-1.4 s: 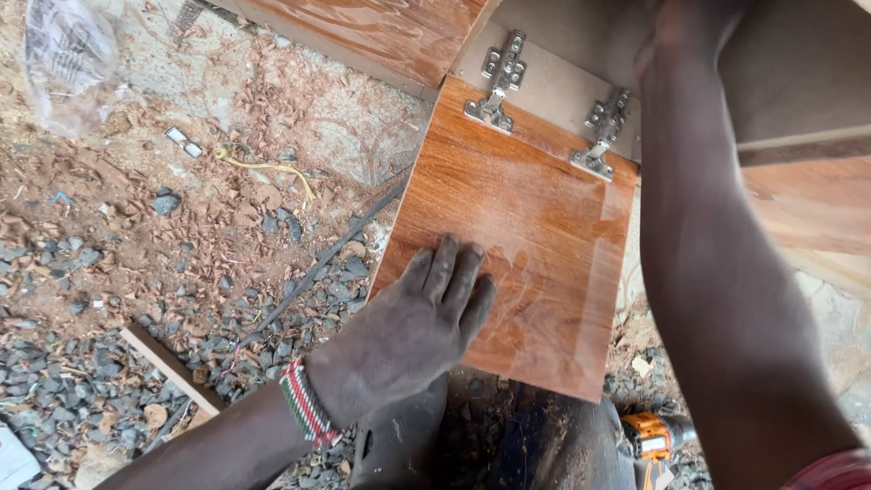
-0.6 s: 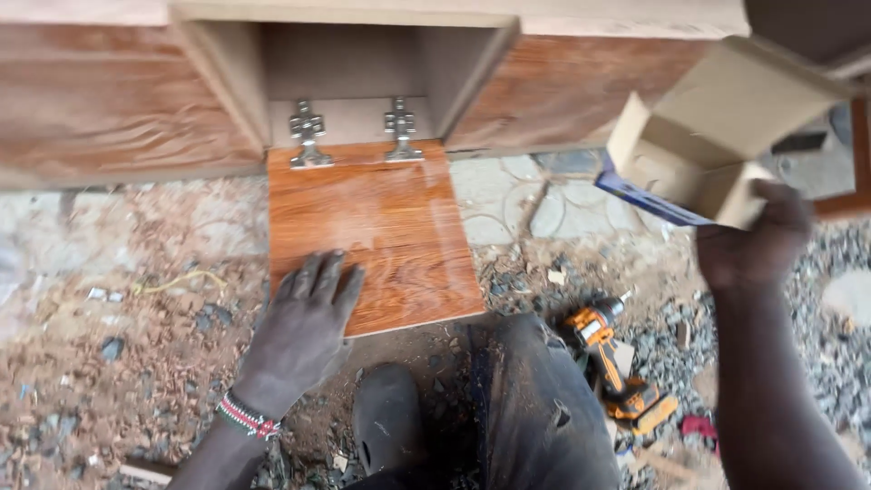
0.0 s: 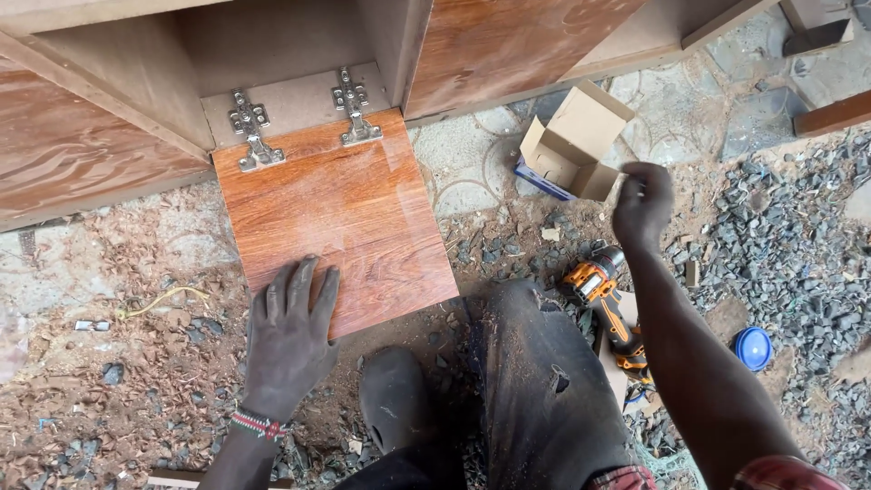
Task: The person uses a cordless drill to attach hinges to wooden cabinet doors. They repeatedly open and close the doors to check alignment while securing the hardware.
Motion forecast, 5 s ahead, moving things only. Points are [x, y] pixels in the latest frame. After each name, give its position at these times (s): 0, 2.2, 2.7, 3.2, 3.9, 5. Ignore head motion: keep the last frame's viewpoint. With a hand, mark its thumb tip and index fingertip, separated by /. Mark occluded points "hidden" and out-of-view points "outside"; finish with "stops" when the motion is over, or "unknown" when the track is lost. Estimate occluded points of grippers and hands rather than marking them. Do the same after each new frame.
orange cordless drill: [608, 308] [398, 306] [387, 309] [384, 315] [395, 315] [390, 320]
open blue and brown cardboard box: [574, 147] [527, 142] stops
right hand: [626, 177]/[616, 174] [386, 339]/[371, 321] [374, 329]/[350, 307] [364, 336]/[344, 313] [370, 324]/[380, 337] [357, 331]/[360, 355]

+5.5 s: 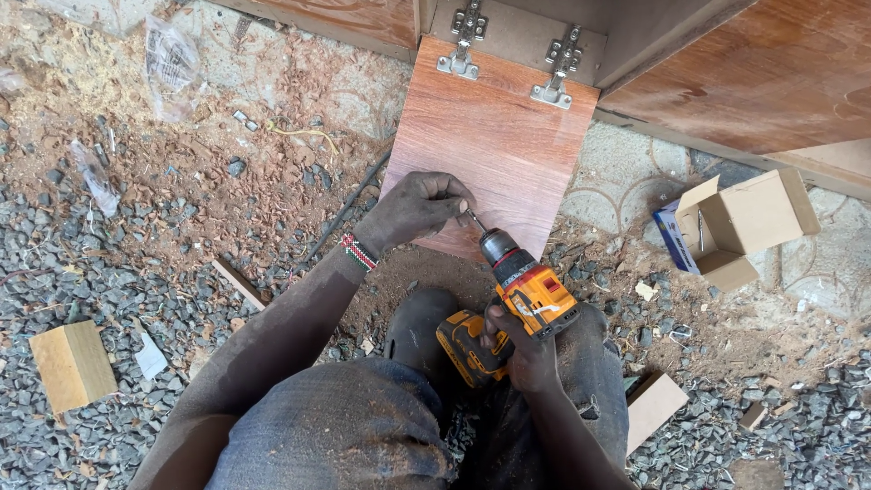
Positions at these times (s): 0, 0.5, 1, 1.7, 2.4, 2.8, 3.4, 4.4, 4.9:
orange cordless drill: [517, 310] [527, 298] [535, 19] [529, 1] [553, 8] [560, 9] [563, 9] [560, 255] [565, 264]
small metal screw: [468, 211] [478, 187] hidden hidden hidden hidden hidden hidden hidden
left hand: [463, 206]/[472, 204] [456, 181]/[469, 163] [351, 151]/[366, 149] [389, 165]/[370, 194] [357, 150]/[368, 157] [357, 165]/[369, 150] [355, 146]/[358, 148] [430, 165]/[454, 140] [455, 160]/[468, 159]
right hand: [499, 308]/[489, 318] [514, 289]/[499, 269] [500, 6]/[514, 17] outside [506, 6]/outside [510, 8]/[518, 1] [506, 8]/[522, 7] [529, 251]/[514, 233] [544, 269]/[520, 244]

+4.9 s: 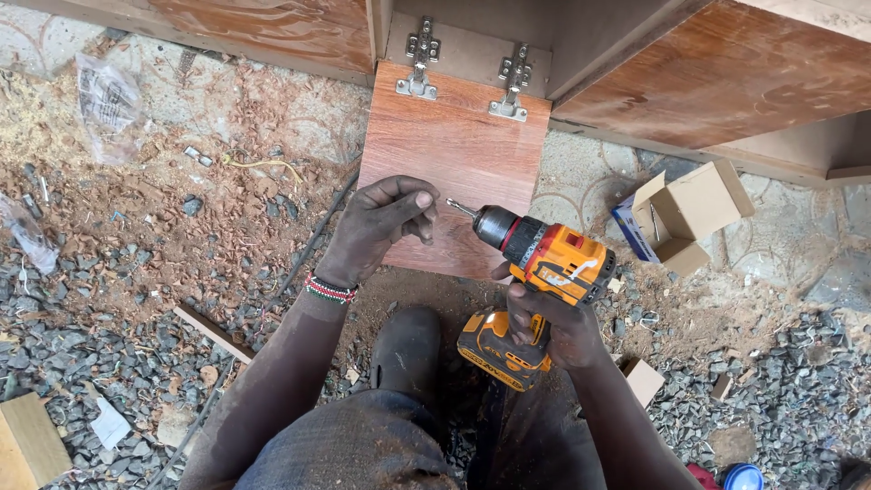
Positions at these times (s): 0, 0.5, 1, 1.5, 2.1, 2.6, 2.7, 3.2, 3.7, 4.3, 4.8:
orange cordless drill: [540, 286] [539, 288] [536, 300] [588, 231] [595, 102] [597, 98] [599, 97] [592, 92] [582, 94] [581, 104] [581, 105]
left hand: [424, 196]/[436, 193] [431, 204]/[449, 200] [438, 213]/[457, 199] [241, 155]/[244, 167] [328, 203]/[292, 169] [330, 203]/[293, 170] [330, 204]/[293, 170] [330, 204]/[294, 171] [337, 180]/[328, 170] [378, 184]/[367, 178] [378, 186]/[364, 181]
right hand: [521, 293]/[495, 270] [514, 289]/[496, 296] [513, 298]/[513, 331] [572, 220]/[556, 201] [569, 54]/[570, 92] [566, 48]/[563, 79] [566, 48]/[559, 83] [546, 40]/[562, 90] [535, 42]/[562, 91] [529, 47]/[557, 88] [530, 43]/[558, 85]

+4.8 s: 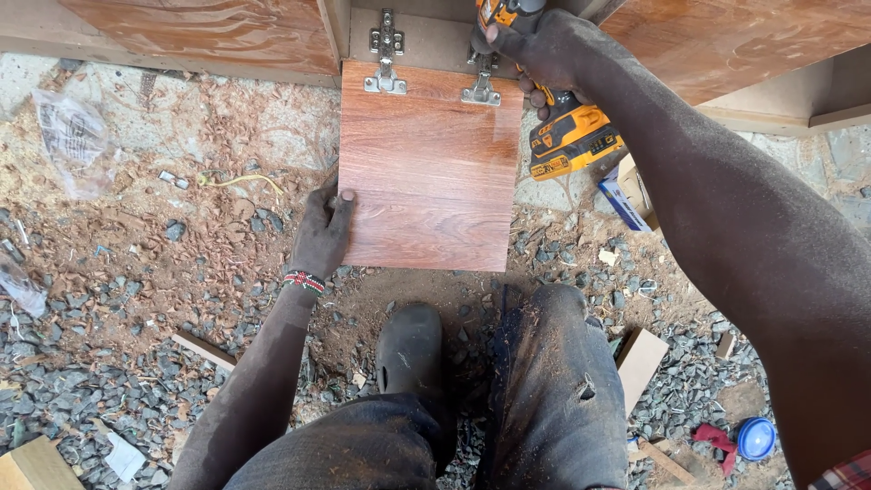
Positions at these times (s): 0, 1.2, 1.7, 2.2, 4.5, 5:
orange cordless drill: [544, 84] [613, 278] [494, 319] [394, 367] [387, 410] [387, 410]
left hand: [349, 192]/[336, 188] [351, 201]/[311, 183] unknown
right hand: [483, 25]/[519, 66] [579, 262]/[602, 250] [475, 347]/[471, 323] [412, 382]/[377, 345] outside outside

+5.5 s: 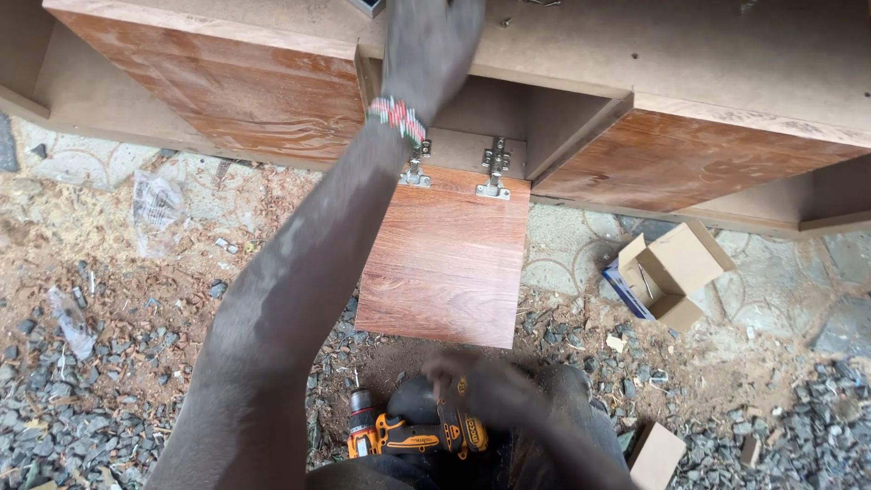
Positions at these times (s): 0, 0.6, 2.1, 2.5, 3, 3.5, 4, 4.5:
orange cordless drill: [408, 433] [412, 416] [485, 371] [495, 360] [485, 354] [486, 350] [475, 349] [318, 186]
wood-grain cabinet door: [238, 88] [211, 114] [297, 222] stops
right hand: [439, 385]/[437, 376] [410, 425]/[397, 404] [475, 378]/[451, 358] [480, 363]/[481, 372] [473, 352]/[472, 354] [479, 339]/[471, 369] [460, 345]/[457, 340] [335, 165]/[355, 186]

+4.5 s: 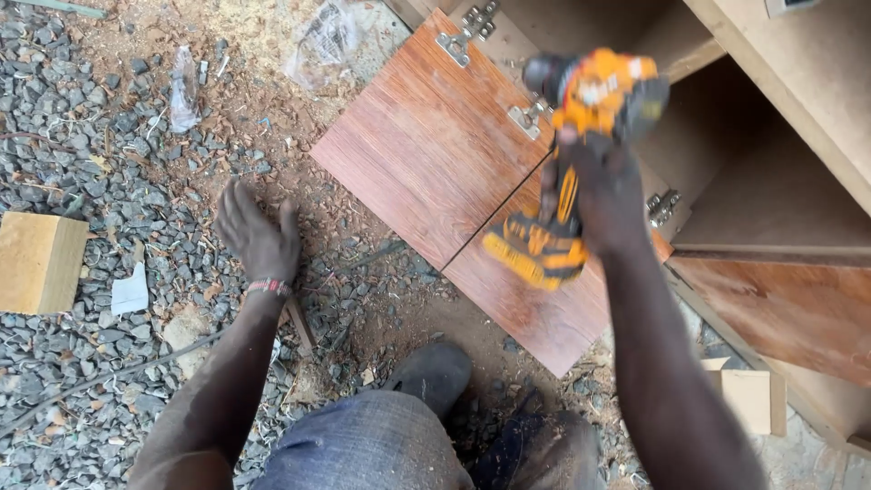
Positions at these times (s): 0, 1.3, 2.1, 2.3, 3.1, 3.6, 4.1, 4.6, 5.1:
orange cordless drill: [578, 157] [557, 36] [568, 46] [567, 47] [568, 56] [557, 61] [489, 305] [502, 353] [497, 349]
left hand: [294, 202]/[254, 182] [280, 206]/[236, 194] [280, 207]/[237, 192] [280, 207]/[235, 192] [285, 208]/[237, 192] [285, 207]/[239, 190] [274, 210]/[228, 188] [759, 150]/[816, 119] [861, 90]/[824, 99]
right hand: [559, 136]/[553, 164] outside/[531, 16] [517, 6]/[533, 17] [516, 7]/[534, 16] [516, 14]/[533, 25] [508, 15]/[519, 28] [483, 284]/[478, 292] [499, 354]/[483, 336] [492, 345]/[476, 331]

